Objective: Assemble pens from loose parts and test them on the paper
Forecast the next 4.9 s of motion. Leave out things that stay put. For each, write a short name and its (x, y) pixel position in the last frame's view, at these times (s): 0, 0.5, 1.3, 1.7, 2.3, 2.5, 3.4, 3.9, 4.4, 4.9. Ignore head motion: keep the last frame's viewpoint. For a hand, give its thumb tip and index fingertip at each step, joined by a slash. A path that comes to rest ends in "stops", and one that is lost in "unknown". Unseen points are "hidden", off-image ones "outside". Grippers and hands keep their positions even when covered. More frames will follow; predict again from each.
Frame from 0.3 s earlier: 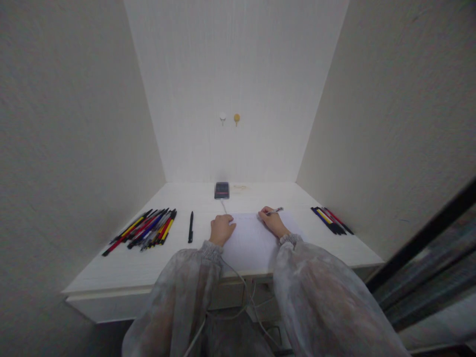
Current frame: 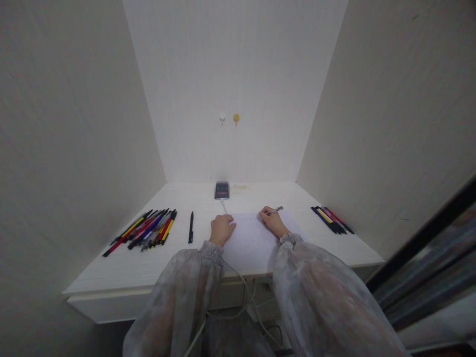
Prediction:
white and grey click pen: (272, 211) (273, 210) (285, 206) (286, 205) (286, 205) (284, 205) (299, 211) (315, 214) (317, 213) (322, 220)
right hand: (261, 214)/(262, 217) (262, 214)/(264, 217) (274, 200)/(275, 201) (305, 199)/(286, 206) (300, 199)/(287, 207) (297, 198)/(284, 204) (301, 216)/(300, 216) (321, 220)/(320, 218) (319, 215)/(321, 214) (264, 213)/(262, 215)

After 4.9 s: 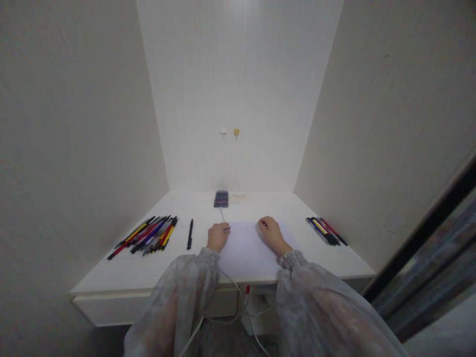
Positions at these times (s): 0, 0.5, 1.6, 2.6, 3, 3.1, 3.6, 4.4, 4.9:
black pen barrel: (190, 240) (190, 240) (200, 223) (248, 221) (269, 214) (267, 215) (264, 218) stops
black pen tip section: (192, 225) (192, 225) (207, 214) (233, 219) (251, 223) (249, 224) (247, 229) (246, 229) (244, 226)
left hand: (229, 231)/(231, 227) (226, 229)/(227, 225) (200, 225)/(196, 223) (238, 220)/(235, 211) (244, 231)/(239, 220) (246, 233)/(242, 224) (246, 233)/(244, 234) (244, 233)/(243, 240) (241, 229)/(241, 236)
right hand: (260, 222)/(259, 224) (253, 228)/(251, 231) (259, 219)/(257, 221) (251, 223)/(250, 221) (253, 220)/(253, 222) (252, 221)/(252, 224) (248, 226)/(250, 230) (247, 229)/(248, 231) (256, 216)/(253, 220)

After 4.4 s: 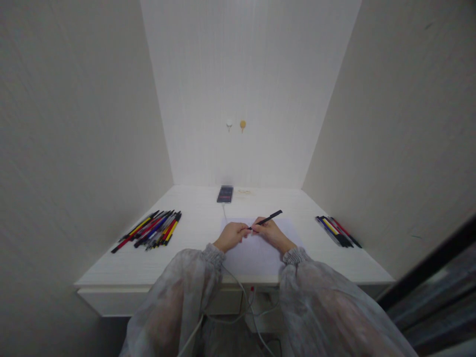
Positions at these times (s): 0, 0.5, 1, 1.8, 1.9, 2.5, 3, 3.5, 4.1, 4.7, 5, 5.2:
black pen barrel: (271, 216) (268, 214) (261, 218) (260, 217) (259, 217) (261, 218) (262, 217) (268, 216) (270, 213) (268, 219) (285, 229) (286, 232)
black pen tip section: (252, 227) (250, 223) (247, 220) (244, 219) (243, 218) (245, 221) (245, 220) (243, 216) stops
left hand: (250, 230)/(248, 237) (247, 226)/(246, 234) (242, 221)/(242, 227) (239, 215)/(240, 227) (239, 215)/(240, 222) (241, 217)/(241, 224) (241, 216)/(241, 229) (238, 213)/(238, 224) (234, 211)/(235, 217) stops
right hand: (253, 227)/(254, 229) (263, 213)/(260, 217) (269, 210)/(269, 217) (266, 215)/(267, 212) (266, 216)/(267, 213) (268, 215)/(269, 213) (269, 215)/(269, 213) (273, 214)/(274, 212) (277, 211)/(281, 209) (275, 222)/(274, 220) (292, 232)/(288, 230) (293, 237)/(289, 233)

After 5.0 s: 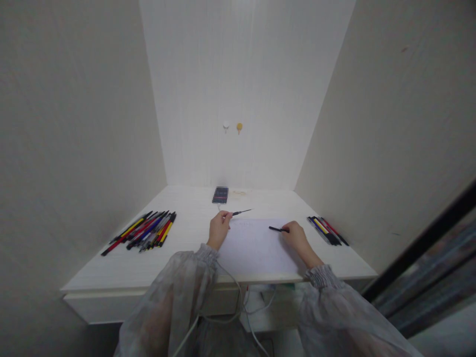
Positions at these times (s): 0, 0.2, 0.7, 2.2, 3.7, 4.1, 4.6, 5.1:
black pen tip section: (235, 213) (235, 214) (236, 214) (237, 215) (243, 222) (243, 221) (238, 219) (236, 243)
thin ink refill: (245, 210) (246, 211) (247, 212) (248, 213) (253, 224) (255, 224) (261, 230) (264, 233)
left hand: (232, 213)/(231, 217) (232, 213)/(232, 217) (233, 214)/(233, 218) (233, 215)/(233, 219) (239, 220)/(239, 221) (239, 220)/(239, 221) (233, 214)/(235, 215) (238, 236)/(241, 231)
right hand: (285, 232)/(282, 230) (286, 237)/(282, 233) (286, 226)/(283, 225) (262, 225)/(260, 224) (255, 225)/(255, 225) (260, 226)/(258, 226) (270, 234)/(267, 236) (272, 239)/(269, 241)

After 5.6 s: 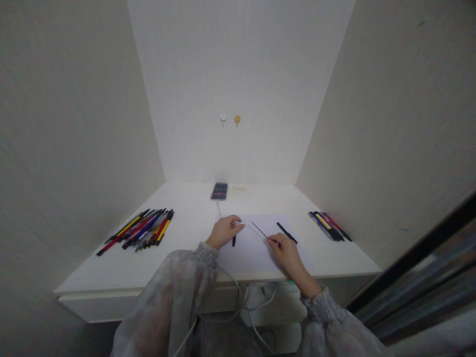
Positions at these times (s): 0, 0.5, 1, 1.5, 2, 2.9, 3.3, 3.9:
thin ink refill: (262, 233) (253, 236) (268, 233) (266, 236) (261, 229) (266, 235) (268, 239) (269, 239)
small metal spring: (254, 224) (243, 226) (246, 240) (245, 240) (248, 240) (252, 240) stops
left hand: (243, 226)/(242, 222) (244, 221)/(242, 225) (249, 240)/(247, 240) (247, 233)/(246, 233) (239, 232)/(231, 235) (233, 234)/(228, 236) (231, 228)/(225, 233) (220, 227)/(216, 238)
right hand: (269, 240)/(266, 242) (263, 245)/(260, 249) (274, 241)/(272, 241) (268, 241)/(268, 242) (248, 239)/(250, 238) (271, 241)/(272, 241) (276, 236)/(276, 241) (288, 246)/(284, 249)

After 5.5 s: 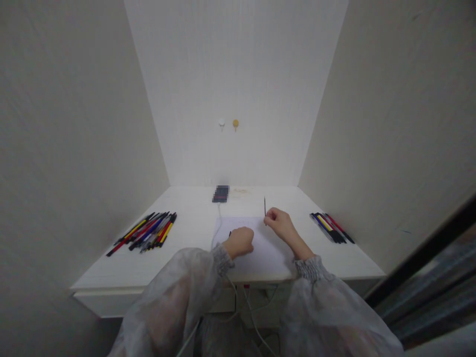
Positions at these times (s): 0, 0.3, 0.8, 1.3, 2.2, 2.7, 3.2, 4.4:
black pen tip section: (230, 234) (230, 234) (230, 234) (230, 234) (230, 234) (230, 234) (229, 239) (226, 213)
thin ink refill: (265, 210) (253, 212) (243, 222) (242, 224) (242, 225) (244, 217) (246, 215) (241, 223)
small metal spring: hidden (233, 217) (231, 213) (232, 215) (236, 220) (241, 210) (243, 207) hidden
left hand: (249, 246)/(252, 242) (233, 215)/(234, 217) (227, 212)/(228, 213) (229, 212)/(230, 213) (236, 218)/(237, 221) (237, 224)/(230, 228) (238, 232)/(230, 236) (223, 208)/(224, 210)
right hand: (266, 219)/(266, 221) (255, 220)/(256, 220) (248, 229)/(248, 229) (248, 230)/(247, 231) (246, 230)/(245, 229) (246, 226)/(247, 226) (248, 224)/(249, 225) (246, 231)/(245, 231)

